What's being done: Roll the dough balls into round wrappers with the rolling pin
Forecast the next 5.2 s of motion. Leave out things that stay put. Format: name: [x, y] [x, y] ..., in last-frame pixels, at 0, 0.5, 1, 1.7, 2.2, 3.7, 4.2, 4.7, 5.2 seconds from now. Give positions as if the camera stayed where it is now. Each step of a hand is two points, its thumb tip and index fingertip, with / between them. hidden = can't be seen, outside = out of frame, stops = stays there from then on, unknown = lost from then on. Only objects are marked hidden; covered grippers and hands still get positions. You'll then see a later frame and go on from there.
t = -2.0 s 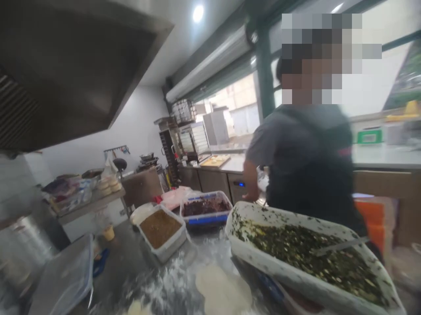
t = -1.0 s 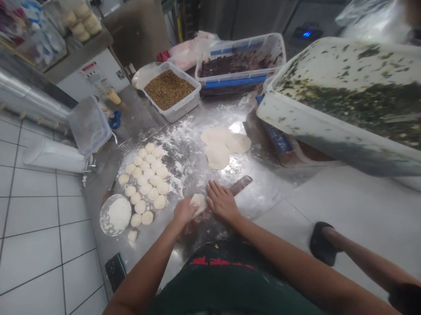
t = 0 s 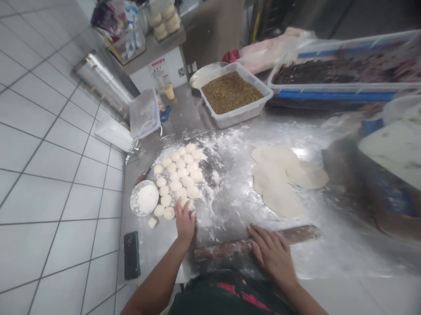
wooden rolling pin: [258, 243] [259, 246] [259, 252] [277, 250] [272, 242] [261, 257] [261, 255] [258, 248] [259, 249]
white dough piece: [186, 206] [203, 217] [222, 231] [249, 229] [242, 222] [228, 228] [250, 212] [272, 194] [272, 194]
white dough piece: [193, 192] [193, 192] [193, 192] [193, 192] [193, 192] [193, 192] [193, 192] [193, 192] [197, 205]
left hand: [194, 212]/[191, 202] [236, 225]/[236, 210] [221, 227]/[220, 221] [257, 235]/[252, 228] [243, 225]/[242, 223] [231, 220]/[231, 221] unknown
right hand: [256, 242]/[249, 230] [257, 245]/[250, 234] [260, 248]/[254, 236] [274, 233]/[274, 233] [267, 229]/[266, 229] [259, 234]/[259, 235] [261, 238]/[260, 239] [254, 239]/[255, 238] [255, 239]/[256, 239]

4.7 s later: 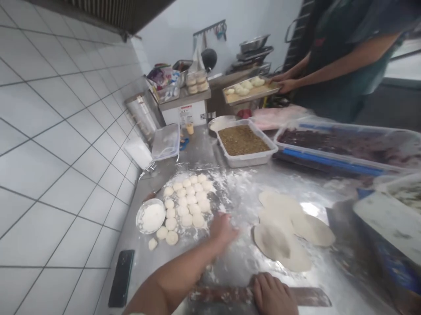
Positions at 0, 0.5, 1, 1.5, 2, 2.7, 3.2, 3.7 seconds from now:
wooden rolling pin: [260, 296] [261, 297] [258, 299] [257, 307] [257, 307] [258, 310] [272, 298] [271, 290]
white dough piece: [199, 221] [200, 235] [213, 240] [228, 245] [236, 252] [246, 258] [245, 271] [242, 263]
left hand: [238, 230]/[232, 217] [204, 244]/[207, 229] [242, 242]/[238, 224] [231, 240]/[228, 237] [241, 259]/[244, 246] [246, 267]/[248, 260] [255, 276]/[250, 266] [244, 268]/[240, 264]
right hand: [256, 284]/[257, 285] [257, 283]/[258, 286] [262, 286]/[262, 291] [267, 291]/[265, 295] [269, 294]/[268, 297] [271, 295]/[269, 299] [272, 274]/[271, 275] [265, 275]/[266, 276]

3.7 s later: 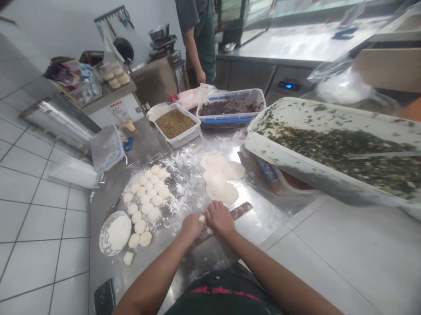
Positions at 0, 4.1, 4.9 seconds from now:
wooden rolling pin: [219, 226] [226, 239] [215, 226]
white dough piece: [203, 220] [219, 189] [219, 189]
white dough piece: [154, 214] [195, 222] [201, 222]
left hand: [202, 223]/[200, 221] [191, 219]/[189, 213] [205, 225]/[203, 225]
right hand: [213, 218]/[215, 218] [222, 234]/[219, 231] [211, 216]/[212, 216]

